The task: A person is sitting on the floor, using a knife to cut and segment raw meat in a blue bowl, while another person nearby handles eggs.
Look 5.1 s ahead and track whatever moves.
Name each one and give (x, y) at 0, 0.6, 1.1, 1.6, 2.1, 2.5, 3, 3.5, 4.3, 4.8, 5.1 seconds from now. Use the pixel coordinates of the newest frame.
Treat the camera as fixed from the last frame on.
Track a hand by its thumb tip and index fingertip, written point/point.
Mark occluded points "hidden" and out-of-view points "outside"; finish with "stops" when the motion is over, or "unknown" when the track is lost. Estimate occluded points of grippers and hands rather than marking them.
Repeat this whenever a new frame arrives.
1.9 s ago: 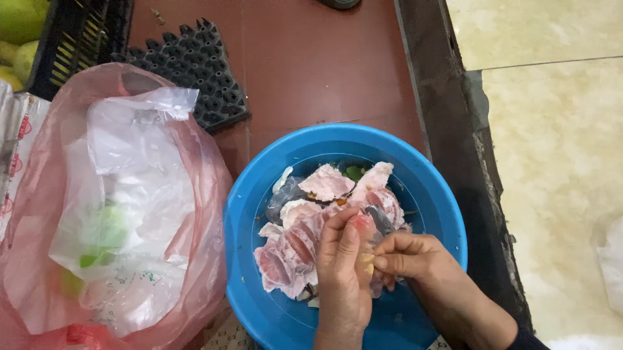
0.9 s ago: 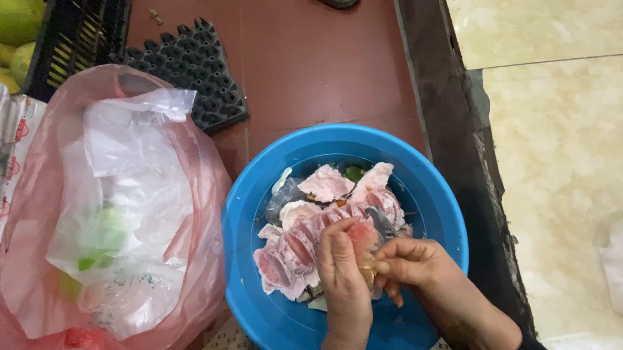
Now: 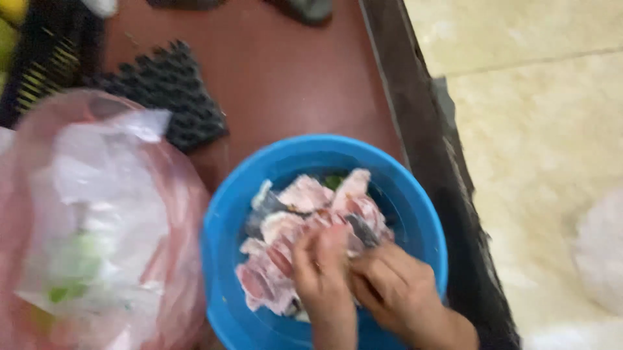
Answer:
dark-bladed knife: (364, 232) (364, 232) (364, 232) (379, 259) (383, 316) (380, 308) (370, 305) (390, 303) (385, 301) (398, 320) (398, 316)
pink pomelo segment: (337, 249) (331, 252) (343, 253) (330, 262) (327, 257) (329, 256) (339, 257) (341, 256) (357, 260) (358, 263) (351, 261)
left hand: (330, 241)/(325, 231) (305, 236)/(330, 216) (295, 250)/(345, 217) (298, 237)/(329, 219) (293, 236)/(322, 223) (295, 230)/(315, 227) (306, 208)/(325, 202) (310, 237)/(337, 231) (329, 248)/(358, 242) (321, 243)/(358, 233) (315, 240)/(350, 234)
right hand: (351, 277)/(351, 270) (372, 246)/(377, 263) (361, 263)/(359, 243) (380, 270)/(379, 233) (390, 340)/(368, 278) (382, 332)/(367, 275) (370, 331)/(355, 271) (402, 329)/(385, 271) (391, 331)/(379, 280) (408, 348)/(400, 282) (404, 343)/(399, 275)

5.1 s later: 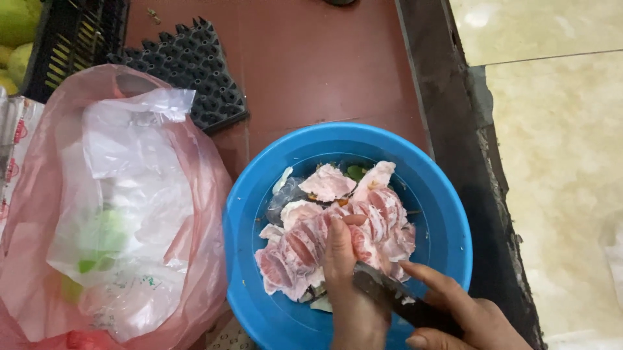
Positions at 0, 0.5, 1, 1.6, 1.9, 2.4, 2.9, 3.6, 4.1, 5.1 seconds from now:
dark-bladed knife: (409, 305) (397, 294) (434, 280) (409, 298) (406, 282) (456, 272) (441, 276) (370, 297) (382, 308) hidden
pink pomelo segment: (364, 249) (374, 247) (381, 270) (379, 253) (384, 263) (394, 282) (361, 274) (303, 262) (325, 266) (407, 263)
left hand: (328, 226)/(363, 221) (345, 232)/(378, 231) (347, 230)/(386, 231) (352, 240)/(384, 242) (354, 245)/(388, 243) (378, 242)/(407, 254) (337, 236)/(372, 234) (277, 230)/(306, 228) (292, 229)/(328, 235) (372, 249)/(381, 234)
right hand: (414, 333)/(410, 266) (401, 326)/(393, 274) (454, 324)/(438, 245) (407, 335)/(400, 267) (413, 319)/(396, 268) (479, 290)/(435, 263) (459, 295)/(438, 232) (380, 317)/(369, 265) (391, 247)/(383, 238) (434, 287)/(431, 260)

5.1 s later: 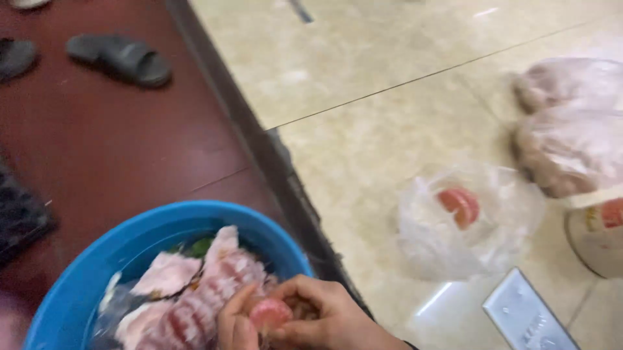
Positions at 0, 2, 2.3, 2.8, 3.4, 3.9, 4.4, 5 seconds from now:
dark-bladed knife: hidden hidden hidden hidden (202, 345) (199, 331) (191, 335) (193, 337)
pink pomelo segment: hidden hidden hidden hidden (184, 304) (164, 302) (155, 301) (170, 303)

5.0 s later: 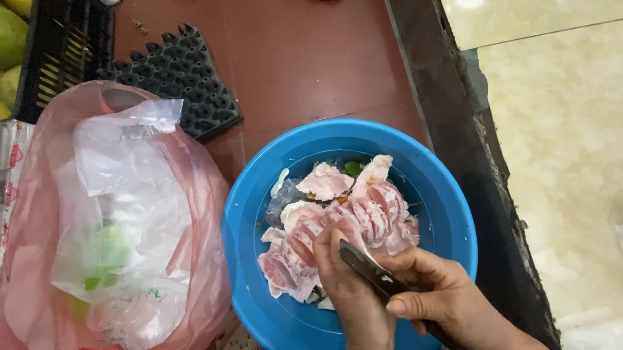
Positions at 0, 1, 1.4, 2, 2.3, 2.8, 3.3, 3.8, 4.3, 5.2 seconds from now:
dark-bladed knife: (387, 284) (388, 270) (397, 267) (463, 259) (454, 260) (395, 290) (396, 295) (393, 290) (391, 292) (428, 256)
pink pomelo segment: (350, 236) (372, 241) (382, 261) (395, 268) (390, 269) (368, 246) (364, 249) (365, 259) (365, 250) (356, 257)
left hand: (332, 241)/(346, 226) (353, 226)/(371, 227) (363, 237)/(381, 238) (387, 247)/(401, 231) (378, 246)/(393, 237) (345, 235)/(357, 217) (347, 236)/(357, 227) (335, 242)/(362, 227) (338, 237)/(367, 229) (325, 241)/(350, 231)
right hand: (390, 304)/(375, 270) (393, 297)/(387, 222) (404, 297)/(385, 251) (463, 236)/(424, 219) (448, 228)/(413, 219) (403, 316)/(391, 241) (399, 324)/(377, 265) (410, 308)/(383, 274) (402, 326)/(377, 266) (423, 255)/(405, 219)

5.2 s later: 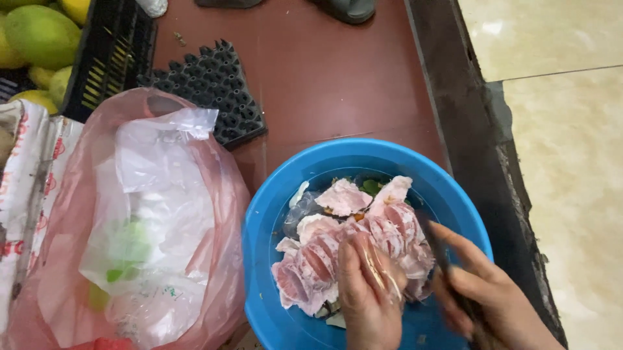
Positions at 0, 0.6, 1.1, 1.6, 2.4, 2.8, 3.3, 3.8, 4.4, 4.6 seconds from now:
dark-bladed knife: (448, 274) (436, 321) stops
pink pomelo segment: (375, 268) (389, 277) (401, 262) (370, 261) (369, 262) (391, 271) (378, 256) (408, 258) (411, 261) (416, 271)
left hand: (345, 250)/(370, 242) (360, 254)/(383, 246) (404, 256)/(401, 230) (345, 257)/(357, 230) (340, 251)/(358, 229) (376, 243)/(380, 235) (358, 244)/(360, 227) (403, 266)/(394, 238) (404, 271)/(398, 243) (407, 264)/(409, 241)
right hand: (443, 272)/(424, 235) (404, 267)/(393, 263) (414, 260)/(407, 267) (422, 265)/(414, 280) (409, 282)/(405, 234) (427, 249)/(429, 250) (416, 280)/(414, 254) (439, 252)/(431, 252) (446, 255)/(437, 257) (442, 257)/(436, 261)

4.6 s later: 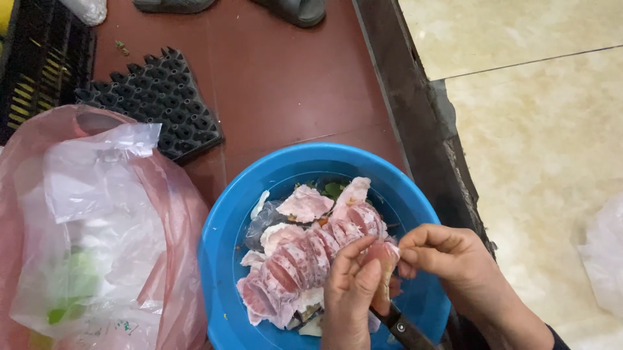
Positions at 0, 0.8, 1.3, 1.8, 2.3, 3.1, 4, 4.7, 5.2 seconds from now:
pink pomelo segment: (383, 270) (386, 278) (385, 275) (351, 264) (367, 273) (349, 262) (378, 286) (375, 286) (372, 289)
left hand: (372, 265)/(376, 241) (379, 265)/(387, 248) (368, 265)/(387, 247) (336, 261)/(337, 234) (350, 252)/(361, 236) (317, 250)/(347, 221) (361, 256)/(370, 248) (355, 251)/(374, 249) (354, 252)/(373, 252)
right hand: (406, 253)/(401, 258) (405, 257)/(398, 262) (397, 259)/(395, 267) (364, 295)/(369, 289) (396, 287)/(403, 286) (378, 268)/(379, 259) (387, 273)/(383, 274) (396, 278)/(393, 278) (393, 278)/(388, 282)

